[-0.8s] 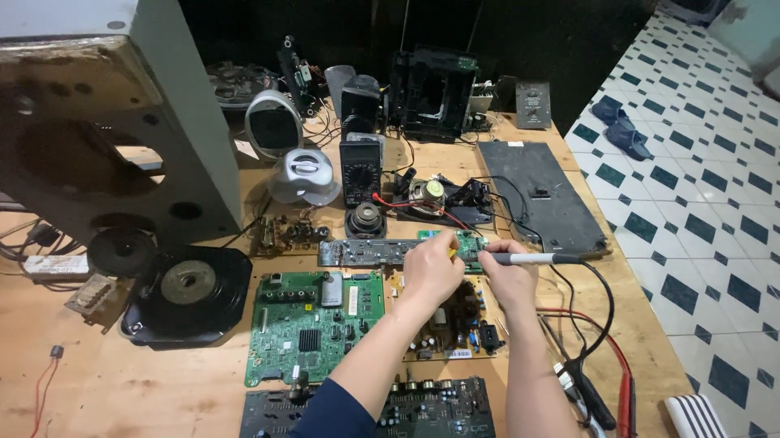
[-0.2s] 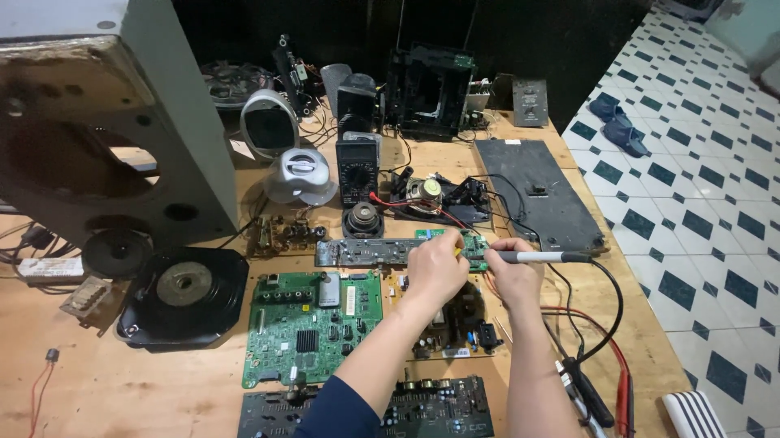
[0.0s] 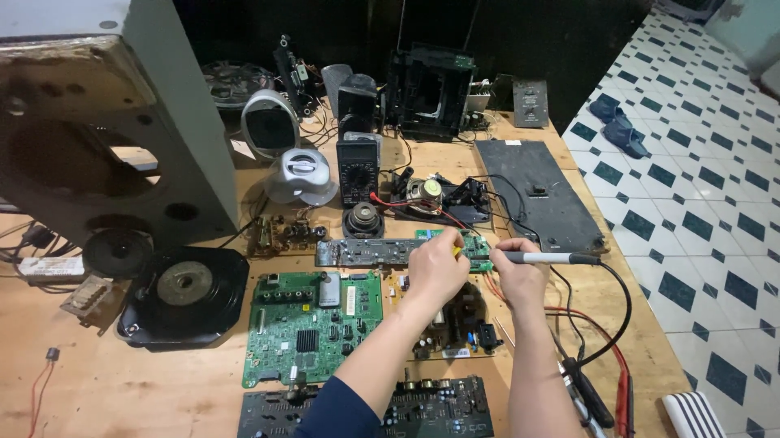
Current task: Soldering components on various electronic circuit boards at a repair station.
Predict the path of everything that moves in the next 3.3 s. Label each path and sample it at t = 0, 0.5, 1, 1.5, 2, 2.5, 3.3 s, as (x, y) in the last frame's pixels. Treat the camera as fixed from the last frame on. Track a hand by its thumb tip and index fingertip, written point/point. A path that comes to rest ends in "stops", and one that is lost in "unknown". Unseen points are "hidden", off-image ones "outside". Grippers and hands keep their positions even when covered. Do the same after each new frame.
left hand: (458, 258)/(460, 249) (460, 260)/(461, 253) (462, 259)/(464, 251) (471, 265)/(473, 256) (469, 260)/(470, 252) (475, 259)/(476, 251) (470, 253)/(471, 246)
right hand: (493, 253)/(499, 246) (494, 254)/(498, 248) (501, 254)/(505, 249) (502, 257)/(506, 250) (500, 256)/(505, 250) (511, 256)/(514, 248) (511, 250)/(518, 247)

